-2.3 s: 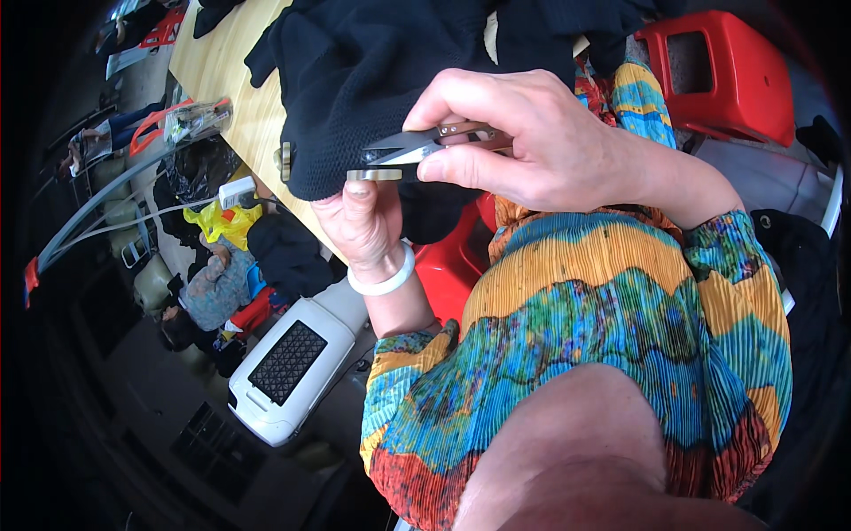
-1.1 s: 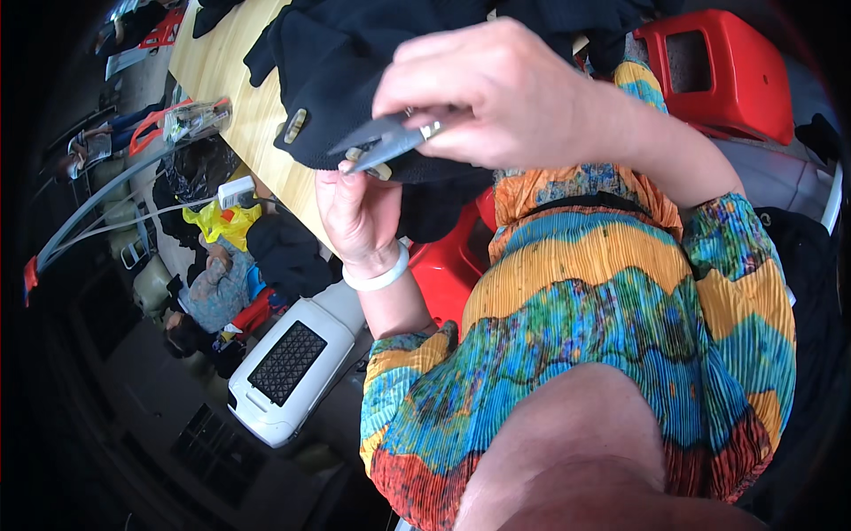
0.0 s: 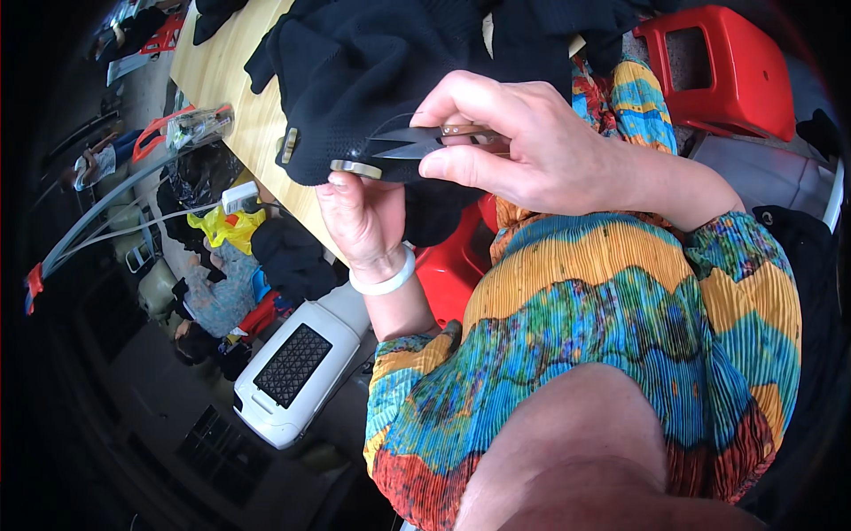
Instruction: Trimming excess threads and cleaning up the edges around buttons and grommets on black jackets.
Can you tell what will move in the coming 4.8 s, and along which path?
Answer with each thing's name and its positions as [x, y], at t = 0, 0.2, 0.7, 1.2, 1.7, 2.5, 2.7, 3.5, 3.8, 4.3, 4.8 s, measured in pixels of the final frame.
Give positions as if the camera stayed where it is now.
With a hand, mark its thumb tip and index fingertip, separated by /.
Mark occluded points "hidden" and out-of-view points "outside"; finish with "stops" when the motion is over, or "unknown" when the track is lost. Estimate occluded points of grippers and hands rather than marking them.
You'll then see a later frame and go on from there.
metal thread snips: [432, 138] [431, 137] [416, 139] [416, 56] [393, 76] [327, 26] outside outside [422, 119] [412, 129] [399, 129]
black knit jacket with buttons: [366, 86] [366, 86] [367, 82] [372, 104] [346, 107] [381, 100] [370, 99] [386, 74] [363, 66] stops
left hand: [329, 188]/[326, 126] [326, 184]/[327, 127] [340, 181]/[342, 127] [250, 154]/[268, 106] [255, 158]/[278, 106] [254, 154]/[299, 98] [287, 122]/[310, 83] [326, 129]/[335, 96] [310, 162]/[322, 102] [333, 178]/[319, 111] [334, 177]/[317, 106]
right hand: [438, 170]/[444, 134] [435, 167]/[444, 131] [417, 154]/[426, 127] [397, 87]/[376, 49] [386, 113]/[349, 67] [331, 70]/[311, 46] [323, 34]/[312, 4] [377, 13]/outside [431, 142]/[420, 93] [420, 153]/[426, 124] [407, 144]/[407, 119]

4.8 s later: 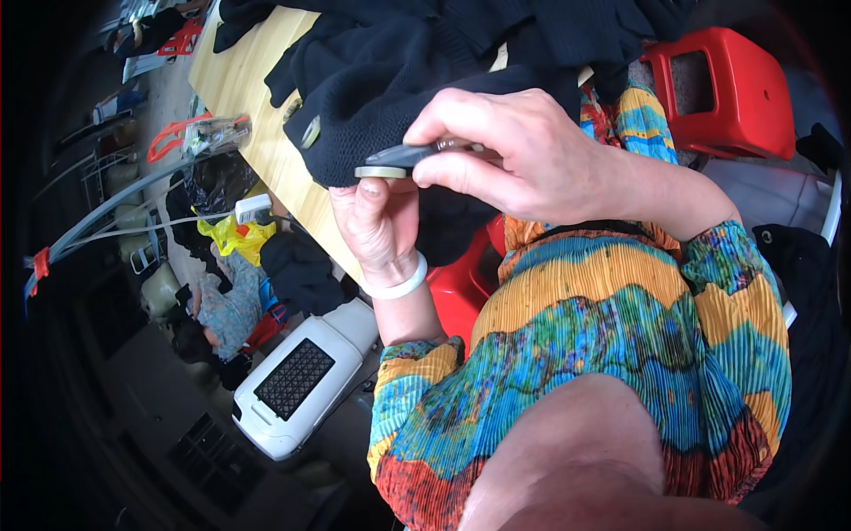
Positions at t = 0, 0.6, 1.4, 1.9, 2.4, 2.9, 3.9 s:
metal thread snips: [425, 151] [443, 85] [441, 107] [435, 61] [486, 43] [448, 113] [476, 77]
black knit jacket with buttons: [388, 86] [398, 114] [388, 116] [400, 111] [409, 104] [402, 79] [417, 80]
left hand: [362, 192]/[346, 124] [319, 170]/[334, 114] [284, 126]/[303, 89] [327, 150]/[366, 125] [343, 132]/[367, 108] [388, 108]/[398, 94] [338, 120]/[379, 101]
right hand: [432, 166]/[433, 142] [427, 113]/[408, 74] [423, 131]/[405, 95] [405, 95]/[385, 57] [440, 88]/[423, 33] [434, 131]/[433, 97] [451, 119]/[433, 74]

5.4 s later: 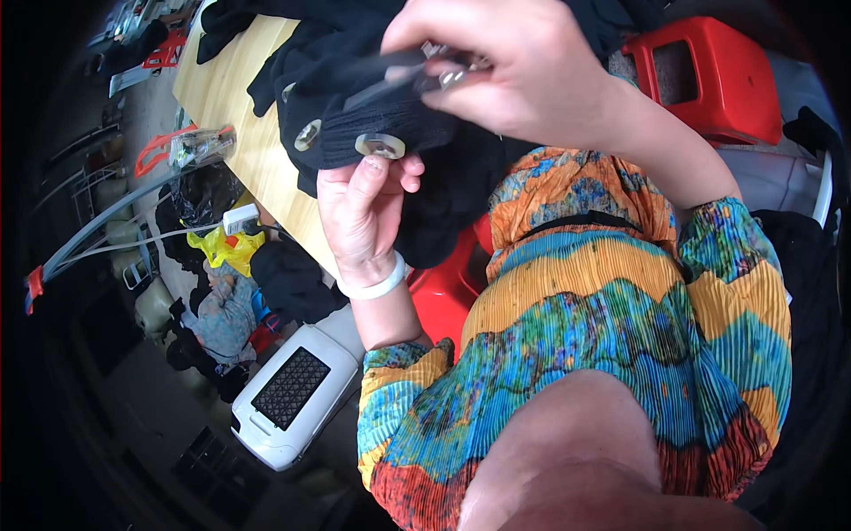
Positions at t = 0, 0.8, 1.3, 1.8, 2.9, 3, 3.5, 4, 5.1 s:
metal thread snips: [419, 73] [447, 136] [432, 142] [464, 89] [467, 51] [465, 54] [516, 31] [477, 105] [371, 135]
black knit jacket with buttons: [379, 86] [379, 81] [377, 80] [374, 91] [394, 115] [395, 114] [393, 109] [411, 89] [387, 134]
left hand: [365, 161]/[377, 129] [366, 182]/[369, 130] [373, 175]/[378, 130] [371, 182]/[381, 130] [357, 205]/[364, 146] [358, 201]/[365, 142] [363, 166]/[380, 164] [380, 131]/[400, 110] [357, 192]/[324, 163]
right hand: [418, 75]/[406, 45] [456, 161]/[456, 128] [439, 160]/[440, 131] [458, 117]/[441, 67] [442, 77]/[427, 46] [443, 82]/[427, 53] [469, 45]/[461, 27] [448, 124]/[448, 104] [414, 104]/[364, 81]

